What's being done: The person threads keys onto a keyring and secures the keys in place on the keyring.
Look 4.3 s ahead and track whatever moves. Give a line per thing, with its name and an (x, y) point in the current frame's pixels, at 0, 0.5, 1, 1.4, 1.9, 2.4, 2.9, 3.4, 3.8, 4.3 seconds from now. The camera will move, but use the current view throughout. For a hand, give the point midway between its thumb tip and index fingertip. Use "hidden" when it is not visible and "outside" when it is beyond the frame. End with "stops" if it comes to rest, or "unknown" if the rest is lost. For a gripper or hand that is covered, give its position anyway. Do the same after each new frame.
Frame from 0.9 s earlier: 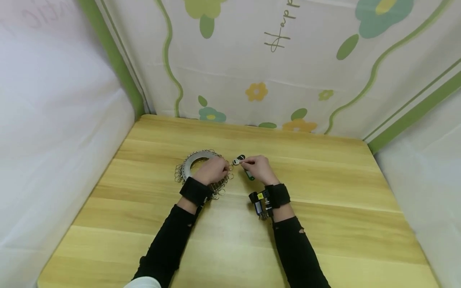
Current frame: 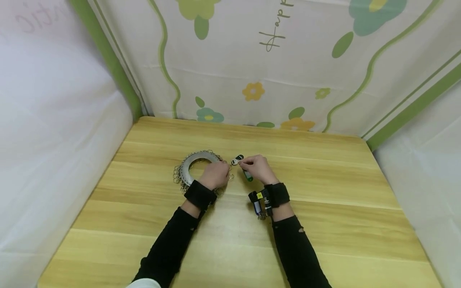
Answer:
key with green tag: (247, 174) (239, 182) (238, 183) (238, 178) (241, 176) (236, 179) stops
right hand: (239, 165) (237, 176) (235, 176) (233, 169) (236, 166) (228, 171) stops

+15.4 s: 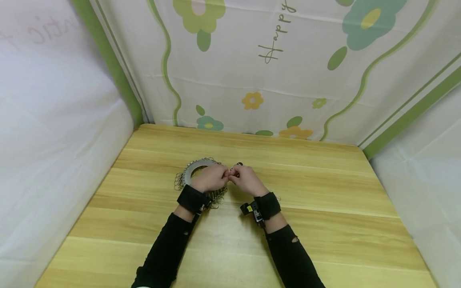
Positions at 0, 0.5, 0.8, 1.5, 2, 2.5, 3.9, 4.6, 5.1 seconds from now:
key with red tag: hidden hidden hidden (268, 208) (268, 208) (268, 208) (271, 205) (271, 204) (269, 198)
left hand: (225, 180) (226, 183) (227, 182) (220, 177) (217, 178) (219, 183) (225, 185) (225, 188) (225, 192)
right hand: (228, 179) (231, 182) (234, 181) (233, 182) (234, 183) (246, 180) (276, 202) (276, 199) (272, 193)

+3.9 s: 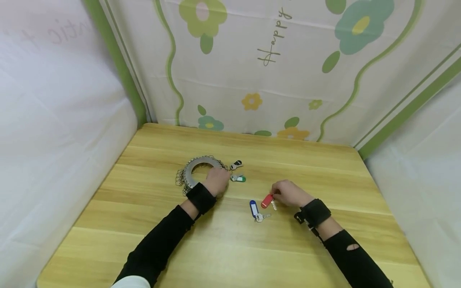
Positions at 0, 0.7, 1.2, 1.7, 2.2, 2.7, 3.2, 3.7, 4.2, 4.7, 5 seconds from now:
key with red tag: (269, 201) (269, 200) (266, 194) (265, 184) (251, 172) (248, 173) (248, 179) (243, 181) (239, 183) stops
right hand: (273, 198) (273, 195) (269, 189) (267, 180) (253, 168) (248, 167) (245, 170) (236, 176) (230, 174) stops

